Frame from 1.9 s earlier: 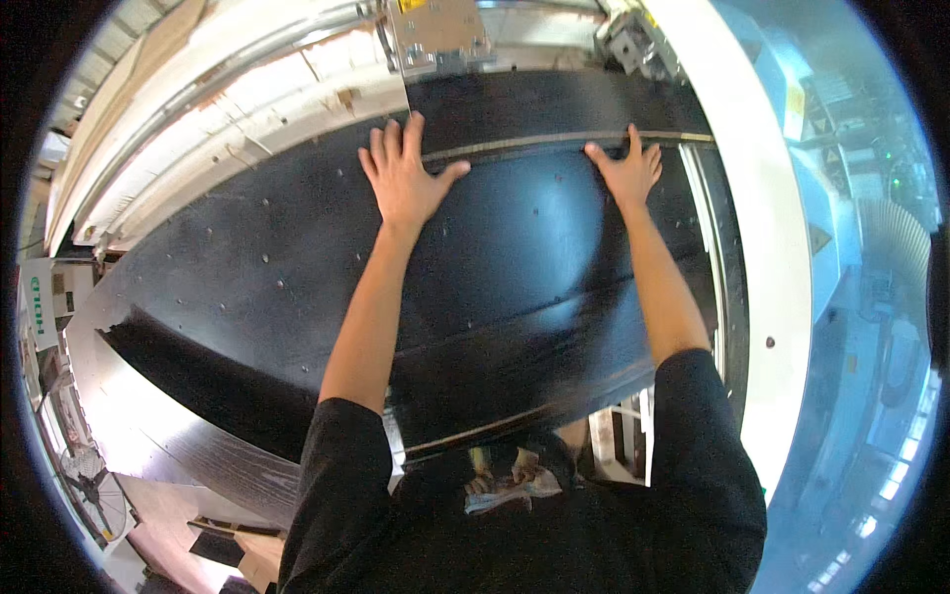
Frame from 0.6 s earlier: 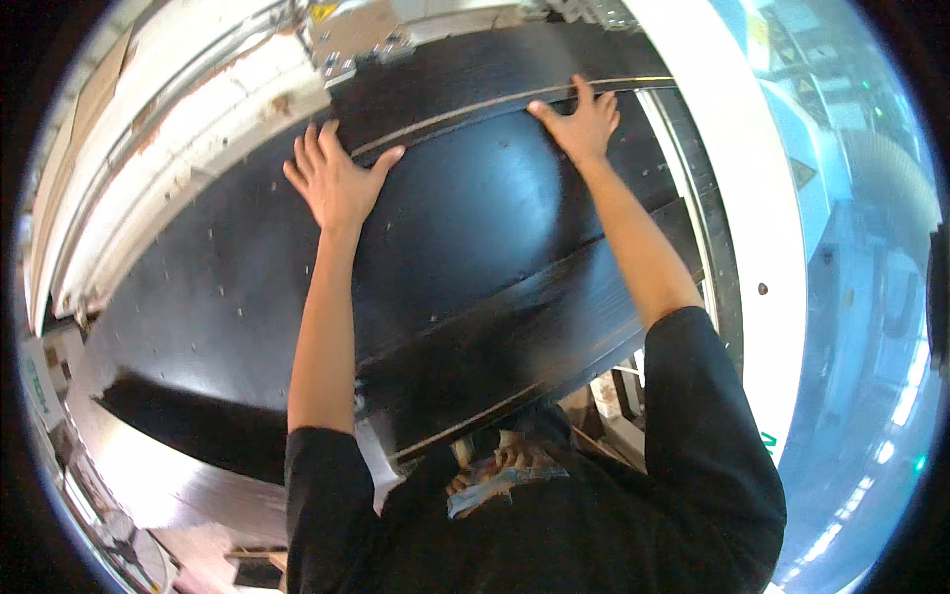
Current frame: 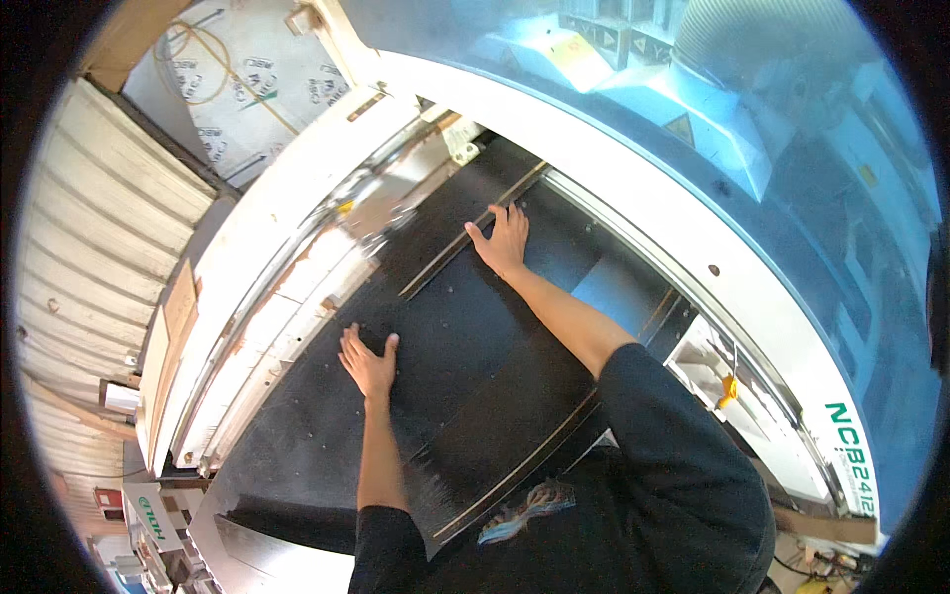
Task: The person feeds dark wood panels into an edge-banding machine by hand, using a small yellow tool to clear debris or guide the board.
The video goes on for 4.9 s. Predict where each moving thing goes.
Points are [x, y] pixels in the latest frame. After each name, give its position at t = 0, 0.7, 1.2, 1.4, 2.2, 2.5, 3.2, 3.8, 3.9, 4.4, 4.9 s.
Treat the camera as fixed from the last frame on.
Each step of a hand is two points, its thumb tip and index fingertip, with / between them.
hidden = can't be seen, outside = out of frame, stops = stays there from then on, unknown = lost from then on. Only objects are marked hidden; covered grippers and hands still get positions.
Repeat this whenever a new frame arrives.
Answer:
dark wood panel with groove: [457, 215] [483, 198] [483, 198] [483, 198] [483, 198] [483, 198] [483, 198] hidden hidden hidden hidden
dark wood panel with groove: [534, 404] [534, 404] [534, 404] [534, 404] [534, 404] [534, 404] [534, 404] [534, 404] [534, 404] [558, 378] [552, 384]
yellow air blow gun: [729, 391] [729, 391] [729, 391] [729, 391] [729, 391] [729, 391] [729, 391] [713, 374] [733, 386] [741, 381] [686, 388]
left hand: [396, 337]/[352, 325] [402, 379]/[362, 366] [403, 371]/[374, 355] [411, 368]/[391, 359] [384, 382]/[356, 368] [382, 382]/[354, 369] [380, 382]/[356, 371] [400, 375]/[367, 362] unknown
right hand: [468, 227]/[491, 204] [367, 395]/[357, 371] [374, 428]/[370, 403] [359, 408]/[367, 381] [213, 418]/[226, 387] [187, 484]/[196, 444] [138, 485]/[145, 453] [702, 360]/[702, 348] [736, 375]/[743, 364] [732, 377]/[723, 379] [674, 391]/[686, 402]

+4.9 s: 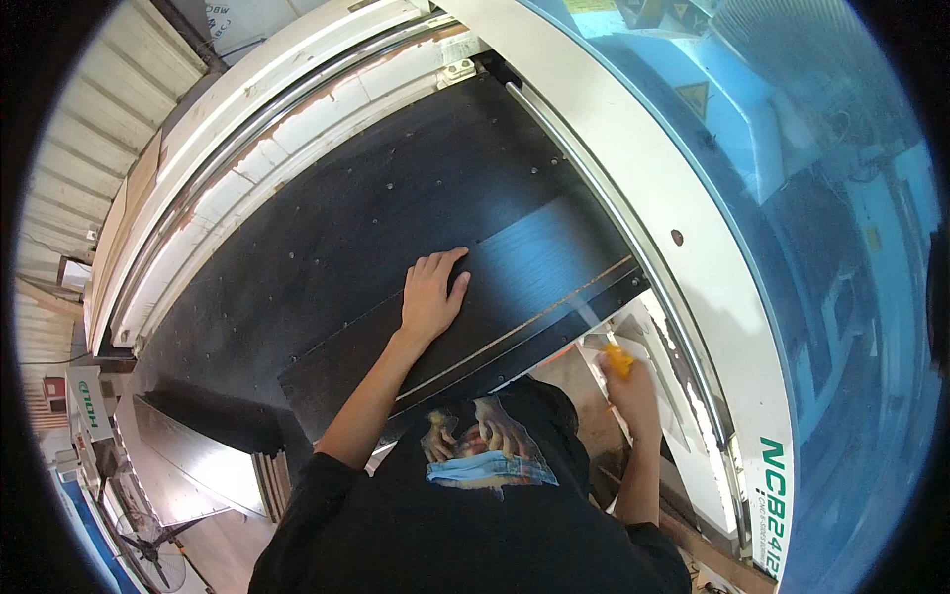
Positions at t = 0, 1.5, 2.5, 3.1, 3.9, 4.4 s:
dark wood panel with groove: [475, 304] [452, 316] stops
yellow air blow gun: [617, 359] [554, 390] [660, 323] [556, 371] [664, 352] [657, 368]
right hand: [603, 357]/[612, 375] [540, 400]/[561, 396] [641, 318]/[650, 337] [541, 378]/[550, 373] [654, 346]/[667, 343] [616, 292]/[632, 273]

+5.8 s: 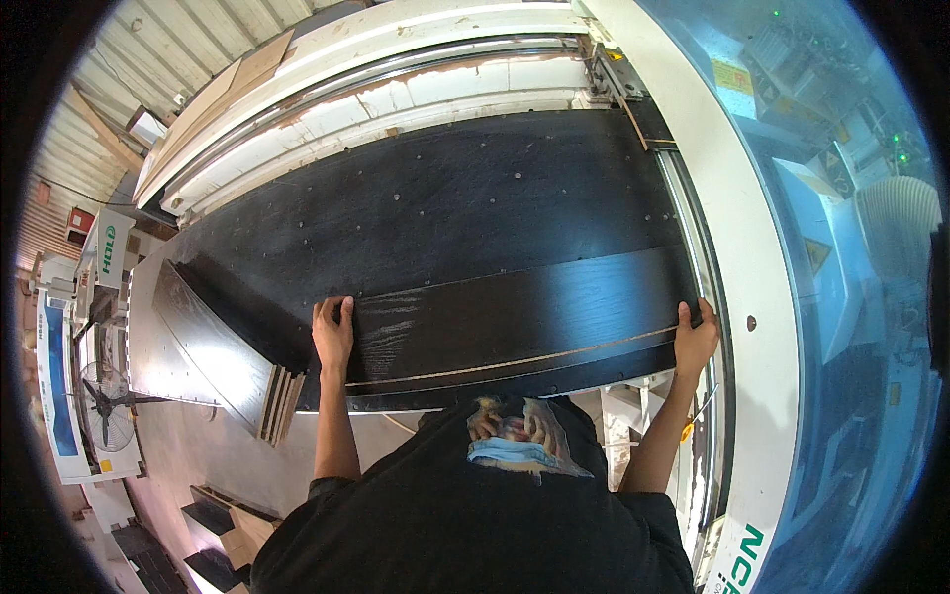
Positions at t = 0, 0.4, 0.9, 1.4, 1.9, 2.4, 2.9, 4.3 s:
dark wood panel with groove: [650, 123] [650, 123] [650, 123] [650, 123] [650, 123] [650, 123] [650, 123] [470, 185]
dark wood panel with groove: [520, 319] [519, 328] [492, 329] [475, 328] [494, 330] [467, 328] [476, 319] [476, 319]
yellow air blow gun: [687, 431] [687, 431] [687, 431] [687, 431] [686, 430] [697, 405] [588, 341] [505, 334]
left hand: [349, 299]/[342, 301] [348, 293]/[342, 299] [348, 307]/[337, 298] [355, 308]/[339, 289] [470, 295]/[473, 273] [494, 296]/[500, 275] [493, 296]/[497, 274] [464, 235]/[461, 198]
right hand: [684, 306]/[701, 300] [691, 301]/[699, 301] [696, 298]/[703, 302] [691, 315]/[708, 304] [682, 423]/[701, 427] [687, 395]/[695, 387] [579, 346]/[596, 339] [505, 341]/[534, 326]

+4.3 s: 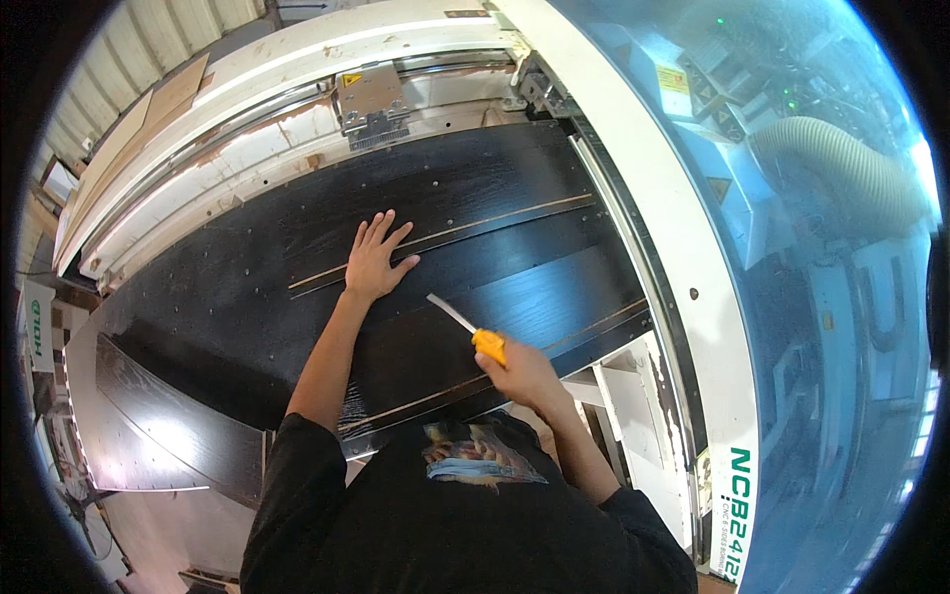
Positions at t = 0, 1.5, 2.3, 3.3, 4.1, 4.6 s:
dark wood panel with groove: [442, 212] [436, 202] [445, 204] [382, 326] [187, 416] [180, 413]
yellow air blow gun: [488, 346] [655, 332] [649, 411] stops
left hand: [417, 258]/[409, 222] [413, 252]/[404, 217] [341, 266]/[301, 248] [239, 365]/[217, 367] [205, 428]/[185, 442] [183, 429]/[170, 445]
right hand: [486, 351]/[503, 333] [639, 330]/[654, 329] [611, 286]/[618, 272] [561, 231]/[563, 240] [403, 410]/[388, 403] [422, 376]/[411, 370]

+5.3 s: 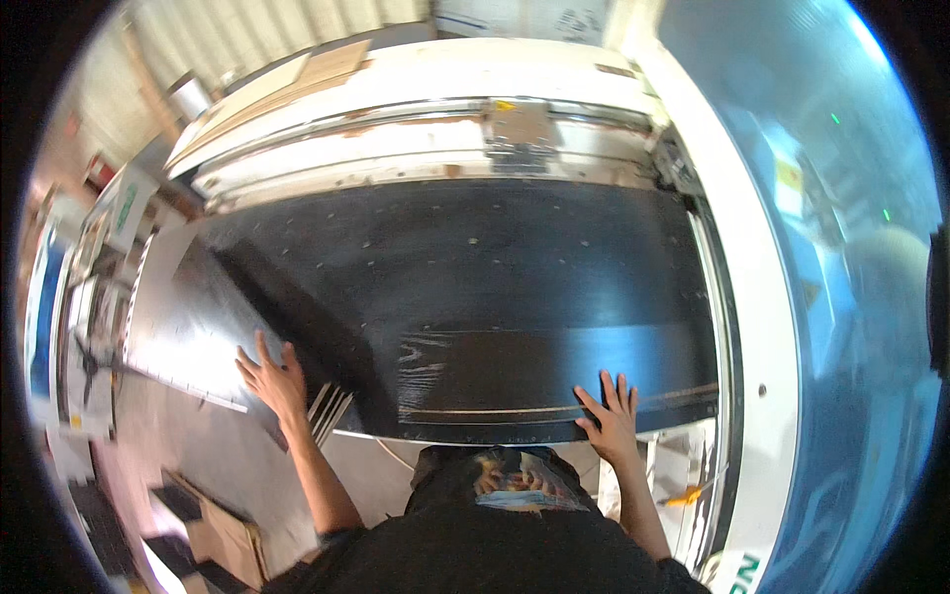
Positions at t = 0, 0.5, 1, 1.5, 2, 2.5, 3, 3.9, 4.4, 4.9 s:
dark wood panel with groove: [557, 371] [584, 280] [590, 209] [605, 194] [600, 194] [594, 199] [585, 200] [588, 198] [591, 200] [652, 204]
left hand: [289, 349]/[261, 333] [461, 299]/[445, 268] [482, 259]/[473, 224] [527, 243]/[532, 221] [494, 230]/[477, 203] [506, 229]/[486, 200] stops
right hand: [578, 421]/[579, 390] [578, 321]/[583, 291] [605, 241]/[623, 220] [624, 234]/[651, 225] [628, 232]/[676, 234] [629, 235]/[671, 226] [618, 232]/[667, 220] [621, 235]/[666, 221] [618, 236]/[663, 222] [590, 307]/[602, 294]

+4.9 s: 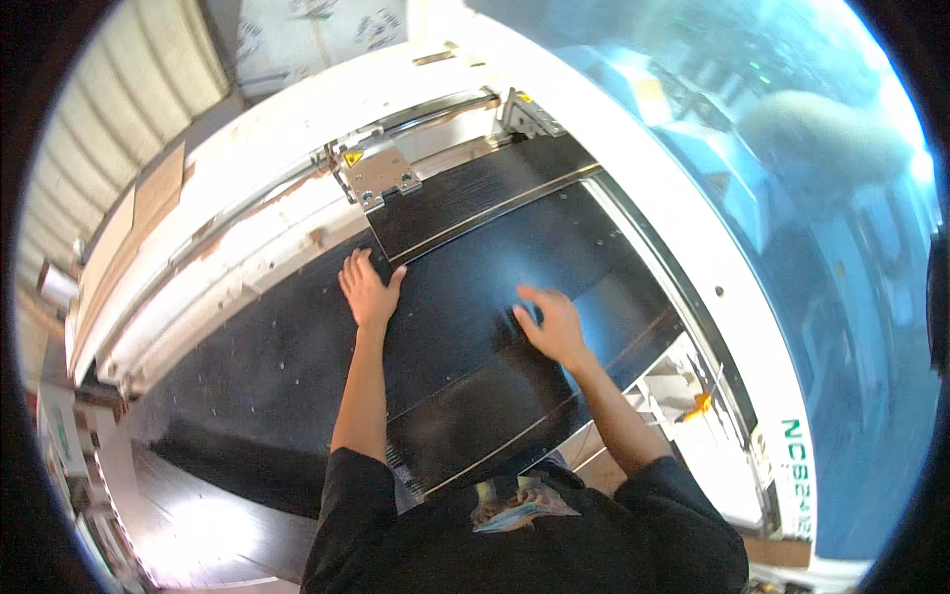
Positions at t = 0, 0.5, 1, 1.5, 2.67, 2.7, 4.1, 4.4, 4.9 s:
yellow air blow gun: [699, 405] [698, 398] [689, 388] [688, 412] [588, 442] [585, 442] hidden hidden [561, 454]
left hand: [403, 269]/[366, 250] [485, 315]/[455, 282] [534, 371]/[514, 329] [527, 365]/[512, 329] [512, 425]/[499, 398] [506, 429]/[492, 402] [477, 447]/[440, 427] stops
right hand: [525, 306]/[528, 288] [692, 396]/[708, 395] [674, 392]/[674, 388] [676, 417]/[670, 422] [582, 450]/[592, 450] [582, 451]/[592, 451] [590, 461]/[600, 456] [592, 461]/[600, 459] [556, 467]/[568, 460]

